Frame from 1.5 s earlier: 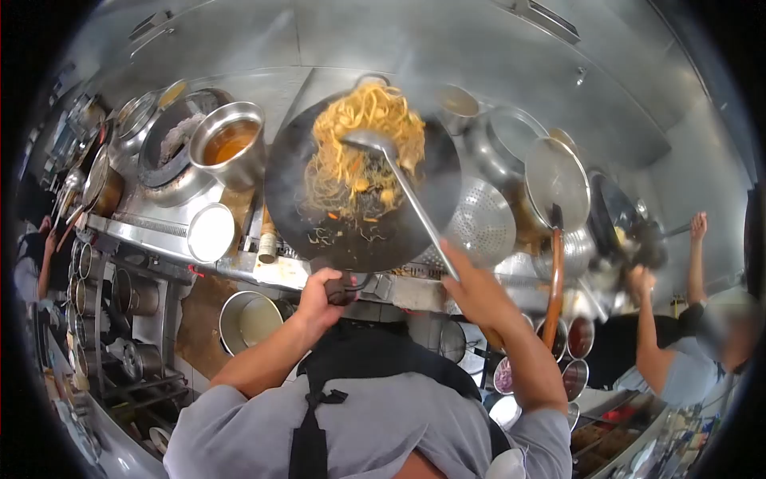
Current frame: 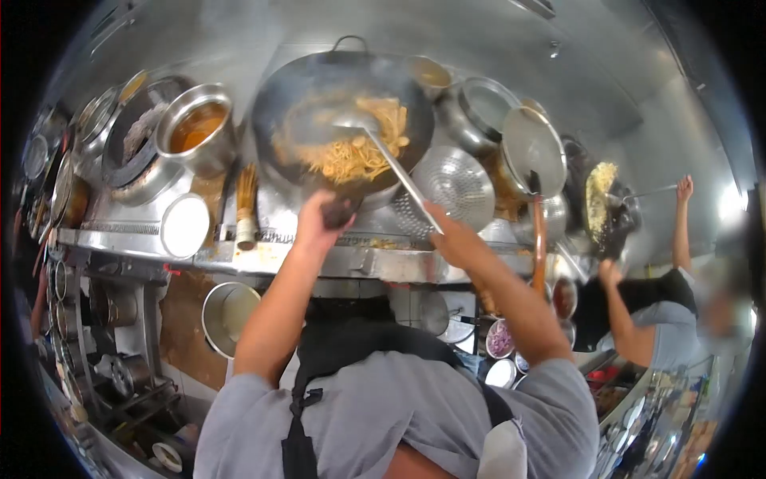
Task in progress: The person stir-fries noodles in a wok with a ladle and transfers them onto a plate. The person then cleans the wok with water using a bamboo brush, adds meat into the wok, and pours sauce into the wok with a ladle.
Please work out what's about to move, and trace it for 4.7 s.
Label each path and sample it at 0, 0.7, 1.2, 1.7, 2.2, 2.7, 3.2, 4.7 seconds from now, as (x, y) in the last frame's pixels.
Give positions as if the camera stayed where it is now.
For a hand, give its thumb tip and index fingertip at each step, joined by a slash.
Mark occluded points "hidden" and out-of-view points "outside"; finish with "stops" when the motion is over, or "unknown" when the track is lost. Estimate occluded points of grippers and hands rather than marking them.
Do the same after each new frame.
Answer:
black wok: (342, 126) (343, 158) (359, 154) (351, 144) (349, 130) (355, 127) (354, 134) (350, 140)
long steel ladle with wooden handle: (405, 180) (406, 195) (407, 198) (409, 203) (404, 205) (406, 192) (404, 179) (410, 196)
dark folded cloth: (336, 213) (324, 272) (327, 273) (335, 243) (338, 210) (337, 211) (332, 233) (328, 241)
stir-fried noodles: (353, 144) (358, 114) (370, 112) (355, 125) (354, 142) (358, 129) (359, 115) (360, 128)
left hand: (329, 193)/(335, 193) (320, 250)/(323, 246) (324, 239)/(328, 237) (329, 220)/(332, 218) (333, 186)/(336, 189) (332, 192)/(335, 194) (328, 214)/(331, 213) (321, 219)/(324, 219)
right hand: (433, 241)/(427, 206) (430, 255)/(428, 217) (435, 243)/(429, 207) (455, 271)/(444, 232) (455, 270)/(441, 237) (441, 245)/(431, 210) (432, 232)/(427, 197) (459, 262)/(446, 223)

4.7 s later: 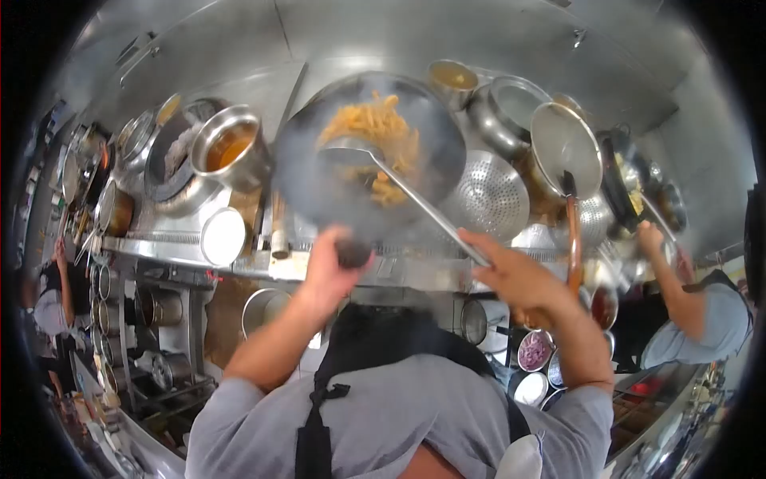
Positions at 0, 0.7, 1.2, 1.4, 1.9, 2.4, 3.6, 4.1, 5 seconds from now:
black wok: (369, 153) (370, 153) (369, 167) (374, 140) (360, 148) (379, 168) (230, 404) outside outside
long steel ladle with wooden handle: (425, 206) (431, 182) (431, 191) (427, 209) (486, 195) (434, 243) (312, 392) outside outside
dark folded cloth: (352, 251) (353, 260) (353, 284) (359, 218) (333, 240) (338, 261) (313, 445) outside outside
stir-fried noodles: (373, 141) (372, 131) (369, 132) (374, 149) (355, 146) (370, 188) (231, 406) outside outside
left hand: (344, 231)/(348, 230) (348, 243)/(352, 238) (351, 256)/(354, 250) (352, 195)/(356, 196) (333, 220)/(334, 214) (336, 238)/(342, 239) (294, 438)/(297, 435) outside outside
right hand: (475, 273)/(464, 232) (458, 236)/(453, 198) (469, 257)/(461, 218) (470, 252)/(454, 213) (492, 247)/(499, 213) (463, 271)/(451, 255) (380, 402)/(355, 386) outside outside

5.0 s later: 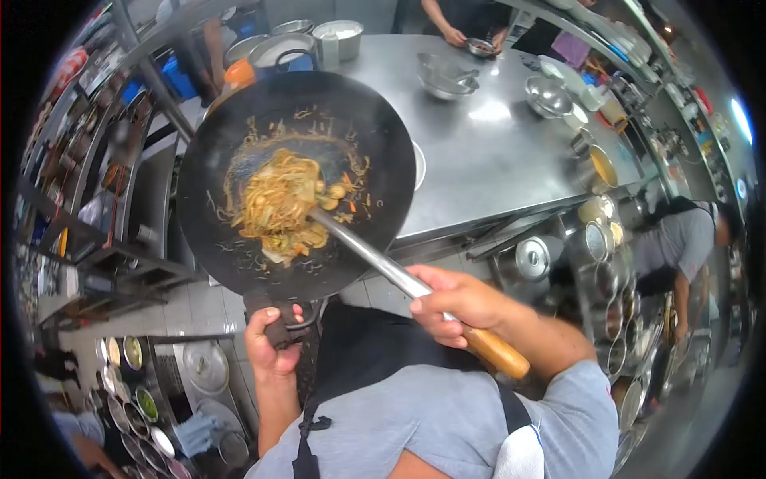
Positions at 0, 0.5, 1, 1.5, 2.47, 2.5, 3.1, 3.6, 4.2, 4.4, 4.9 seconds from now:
black wok: (297, 186) (259, 215) (249, 213) (280, 211) (341, 163) (342, 164) (362, 133) (341, 140) (333, 153) (328, 150) (332, 165)
long steel ladle with wooden handle: (377, 260) (370, 242) (469, 134) (461, 162) (437, 176) (435, 168) (459, 108) (494, 127) (472, 130) (501, 125) (499, 149)
dark folded cloth: (278, 321) (303, 333) (356, 285) (399, 272) (429, 250) (428, 252) (432, 229) (420, 227) (428, 242) (419, 237) (447, 251)
stir-fried noodles: (285, 201) (260, 233) (357, 134) (373, 180) (423, 158) stops
left hand: (270, 310)/(282, 307) (293, 328)/(299, 322) (350, 279)/(346, 275) (387, 269)/(381, 267) (423, 241)/(419, 237) (421, 243)/(417, 240) (426, 219)/(422, 216) (418, 214)/(400, 214) (426, 234)/(408, 230) (417, 229)/(401, 226) (432, 247)/(429, 243)
right hand: (415, 303)/(398, 285) (428, 263)/(398, 254) (522, 153)/(494, 145) (512, 183)/(493, 163) (492, 169)/(476, 157) (498, 162)/(483, 151) (512, 117)/(498, 100) (540, 134)/(530, 120) (515, 143)/(505, 128) (549, 140)/(540, 125) (539, 182)/(529, 167)

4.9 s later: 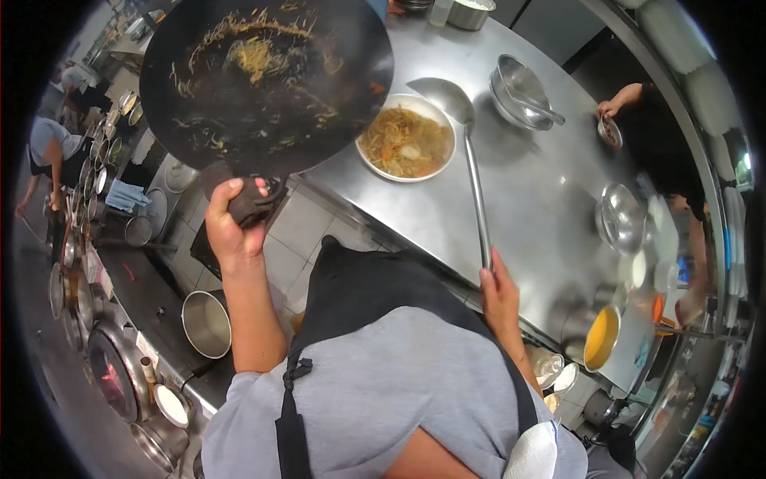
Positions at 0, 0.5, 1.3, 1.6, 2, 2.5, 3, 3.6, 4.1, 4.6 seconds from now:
black wok: (267, 78) (248, 112) (89, 268) (91, 292) (98, 290) (102, 321) (102, 326) stops
long steel ladle with wooden handle: (479, 198) (355, 147) (174, 102) (158, 90) (109, 143) (99, 263) (73, 293) (58, 268) (54, 273) (71, 267)
dark folded cloth: (250, 201) (206, 238) (109, 299) (110, 280) (112, 265) (113, 296) (119, 297) (95, 283) stops
left hand: (233, 182)/(242, 180) (190, 221)/(201, 215) (95, 297)/(98, 293) (96, 283)/(100, 284) (101, 272)/(105, 276) (107, 305)/(110, 306) (115, 303)/(118, 303) (95, 271)/(95, 294) (105, 281)/(95, 292) (100, 280)/(92, 293)
right hand: (485, 271)/(497, 248) (387, 221)/(390, 204) (202, 149)/(205, 139) (183, 117)/(184, 113) (141, 144)/(137, 144) (126, 231)/(118, 235) (84, 285)/(80, 285) (63, 274)/(63, 272) (56, 263)/(56, 266) (84, 258)/(82, 259)

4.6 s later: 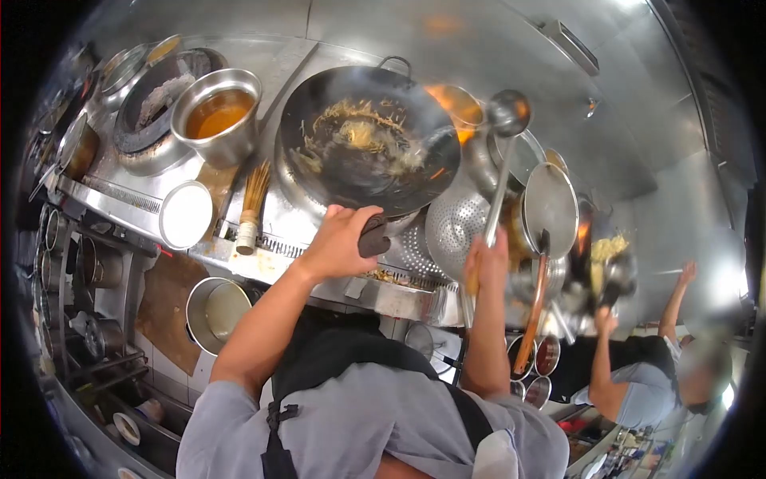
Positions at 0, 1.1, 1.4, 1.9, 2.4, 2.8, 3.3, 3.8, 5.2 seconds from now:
black wok: (369, 141) (371, 144) (373, 144) (377, 140) (375, 142) (373, 145) (363, 141) (333, 145) (335, 134)
long steel ladle with wooden handle: (496, 204) (425, 228) (415, 204) (523, 158) (548, 176) (458, 242) (464, 306) (421, 296) (421, 296)
dark folded cloth: (373, 236) (373, 237) (372, 236) (371, 233) (371, 234) (373, 235) (361, 239) (259, 324) (376, 233)
bamboo wok brush: (253, 208) (253, 208) (253, 208) (253, 208) (253, 208) (253, 208) (253, 208) (253, 208) (383, 173)
left hand: (373, 256)/(380, 211) (372, 254)/(379, 211) (372, 256)/(379, 212) (373, 253)/(378, 209) (372, 254)/(378, 210) (372, 251)/(379, 209) (367, 259)/(364, 214) (263, 325)/(264, 301) (371, 253)/(377, 204)
right hand: (476, 239)/(487, 225) (458, 251)/(437, 238) (418, 231)/(410, 224) (506, 183)/(507, 186) (555, 202)/(542, 190) (490, 289)/(462, 265) (440, 369)/(463, 348) (249, 227)/(260, 201) (397, 176)/(402, 160)

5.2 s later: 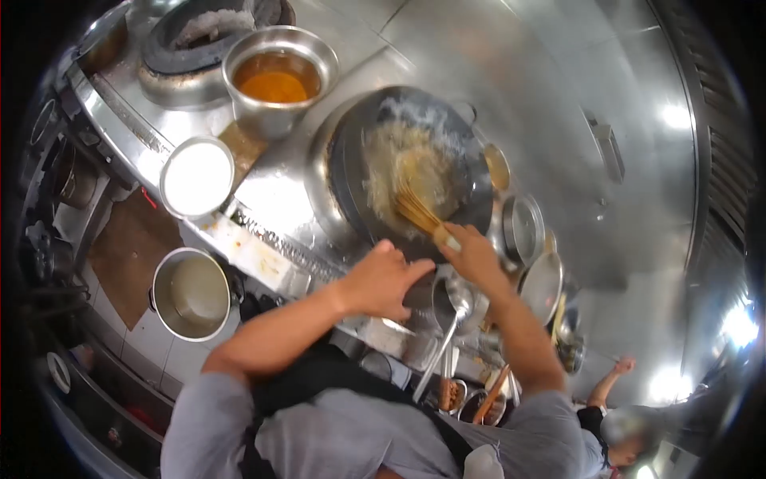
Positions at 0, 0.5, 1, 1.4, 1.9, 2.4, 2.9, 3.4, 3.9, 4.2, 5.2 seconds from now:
bamboo wok brush: (426, 220) (420, 186) (413, 128) (420, 214) (407, 136) (429, 146) (419, 141) (425, 165) (418, 182) (393, 159) (457, 185)
right hand: (445, 235)/(451, 219) (437, 197)/(436, 178) (427, 145)/(430, 141) (446, 219)/(439, 206) (420, 153)/(422, 145) (435, 152)/(441, 155) (427, 157)/(433, 153) (430, 179)/(437, 169) (424, 208)/(432, 196) (403, 175)/(414, 164) (459, 204)/(466, 185)

